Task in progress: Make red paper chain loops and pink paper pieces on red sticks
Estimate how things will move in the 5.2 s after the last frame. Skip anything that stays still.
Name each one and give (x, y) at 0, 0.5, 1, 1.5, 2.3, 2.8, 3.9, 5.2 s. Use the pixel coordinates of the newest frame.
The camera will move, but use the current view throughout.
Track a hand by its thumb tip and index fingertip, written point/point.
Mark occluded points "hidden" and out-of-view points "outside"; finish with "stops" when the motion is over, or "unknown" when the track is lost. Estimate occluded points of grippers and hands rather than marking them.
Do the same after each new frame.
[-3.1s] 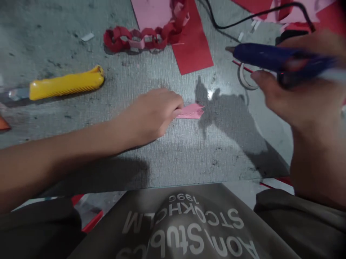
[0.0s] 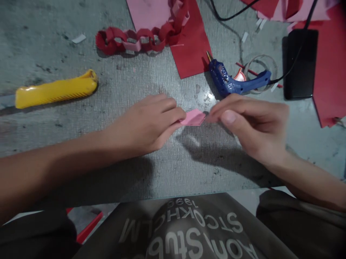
folded pink paper piece: (190, 118) (203, 137) (203, 137) (203, 137) (203, 137) (203, 137) (191, 125) (200, 120)
left hand: (181, 124)/(184, 124) (237, 165)/(250, 143) (236, 166)/(246, 169) (217, 138)/(223, 148) (216, 144)/(222, 151) (203, 146)/(209, 154) (179, 110)/(160, 123) (195, 114)/(190, 126)
right hand: (219, 116)/(213, 127) (244, 128)/(234, 167) (223, 150)/(233, 175) (216, 145)/(232, 178) (218, 138)/(232, 165) (217, 137)/(233, 163) (202, 124)/(198, 125) (205, 123)/(202, 128)

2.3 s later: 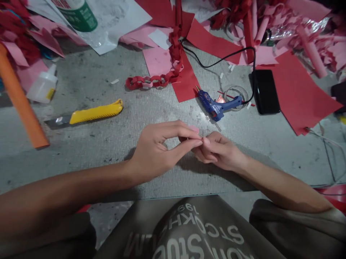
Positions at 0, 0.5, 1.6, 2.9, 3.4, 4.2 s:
left hand: (200, 142)/(203, 145) (193, 144)/(195, 147) (177, 123)/(164, 132) (188, 125)/(185, 134) (185, 130)/(185, 139) (181, 138)/(184, 141)
right hand: (202, 139)/(217, 161) (201, 138)/(217, 159) (195, 133)/(192, 134) (194, 130)/(194, 135) (191, 136)/(192, 137) (192, 135)/(191, 140)

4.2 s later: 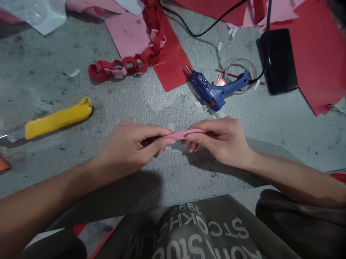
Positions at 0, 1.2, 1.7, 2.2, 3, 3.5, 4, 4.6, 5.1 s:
folded pink paper piece: (183, 135) (181, 134) (182, 134) (183, 134) (185, 134) (184, 135) (177, 125) (181, 142) (182, 150)
left hand: (172, 139)/(176, 141) (170, 137)/(172, 147) (172, 137)/(176, 141) (174, 135)/(173, 145) (173, 138)/(171, 146) (174, 139)/(170, 148) (168, 135)/(169, 146) (174, 137)/(176, 143) (178, 142)/(175, 151)
right hand: (185, 136)/(184, 142) (186, 137)/(181, 136) (182, 139)/(176, 137) (181, 138)/(178, 139) (181, 141)/(178, 141) (182, 140)/(179, 142) (183, 149)/(180, 136) (181, 145)/(180, 145) (181, 143)/(179, 145)

